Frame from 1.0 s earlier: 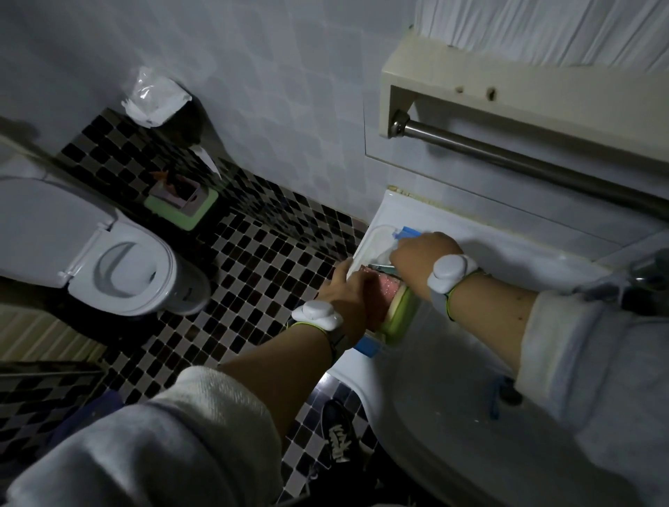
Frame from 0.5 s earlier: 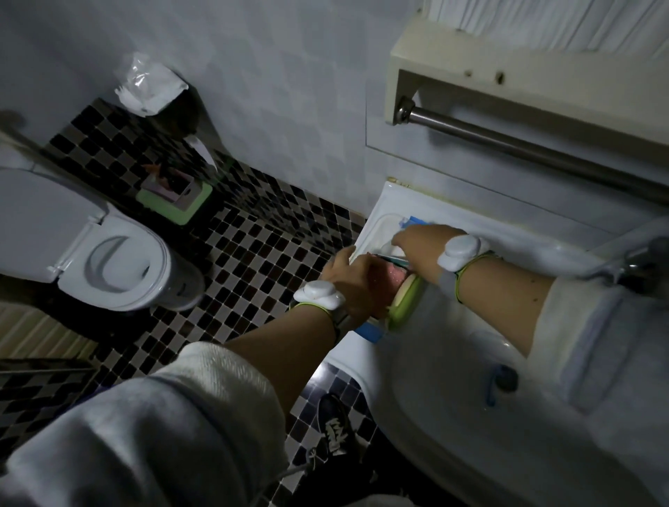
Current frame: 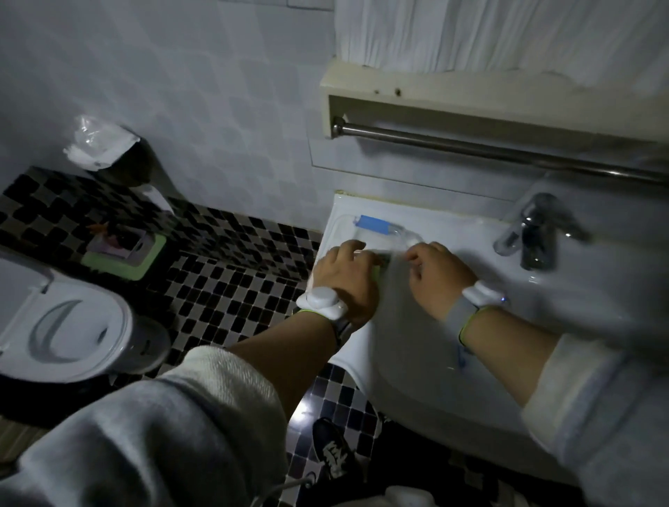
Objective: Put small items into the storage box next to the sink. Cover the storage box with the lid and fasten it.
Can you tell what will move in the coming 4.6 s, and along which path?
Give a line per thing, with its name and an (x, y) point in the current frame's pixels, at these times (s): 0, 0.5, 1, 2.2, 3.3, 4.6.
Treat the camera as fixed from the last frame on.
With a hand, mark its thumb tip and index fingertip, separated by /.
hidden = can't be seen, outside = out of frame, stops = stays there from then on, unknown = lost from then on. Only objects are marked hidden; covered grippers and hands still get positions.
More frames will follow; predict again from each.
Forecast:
clear plastic lid with blue handle: (463, 355) (463, 355) (463, 355) (483, 334) (455, 274) (351, 264)
left hand: (377, 273)/(377, 257) (438, 328)/(442, 315) (458, 368)/(460, 357) (466, 356)/(460, 333) (439, 313)/(416, 315) (340, 298)/(335, 312)
right hand: (412, 269)/(404, 259) (475, 342)/(464, 336) (481, 389)/(473, 380) (503, 348)/(509, 355) (553, 245)/(548, 238) (392, 224)/(378, 221)

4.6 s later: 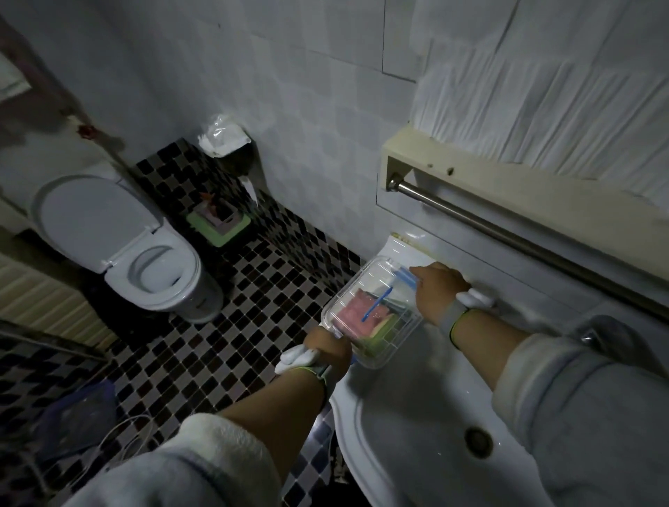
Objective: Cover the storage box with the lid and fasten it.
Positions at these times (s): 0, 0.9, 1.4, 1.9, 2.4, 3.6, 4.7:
clear plastic storage box with blue latches: (371, 317) (378, 312) (379, 311) (380, 312) (386, 315) (415, 277) (422, 272)
clear plastic lid with blue handle: (374, 307) (378, 304) (379, 304) (380, 305) (386, 307) (418, 269) (427, 266)
left hand: (343, 336)/(336, 347) (343, 320)/(336, 325) (345, 321)/(334, 326) (344, 319)/(336, 331) (342, 311)/(340, 329) (370, 260)/(380, 240) (382, 254)/(385, 231)
right hand: (422, 286)/(413, 277) (424, 288)/(421, 280) (427, 288)/(421, 284) (428, 293)/(426, 288) (436, 310)/(439, 307) (454, 311)/(452, 302) (453, 298)/(474, 293)

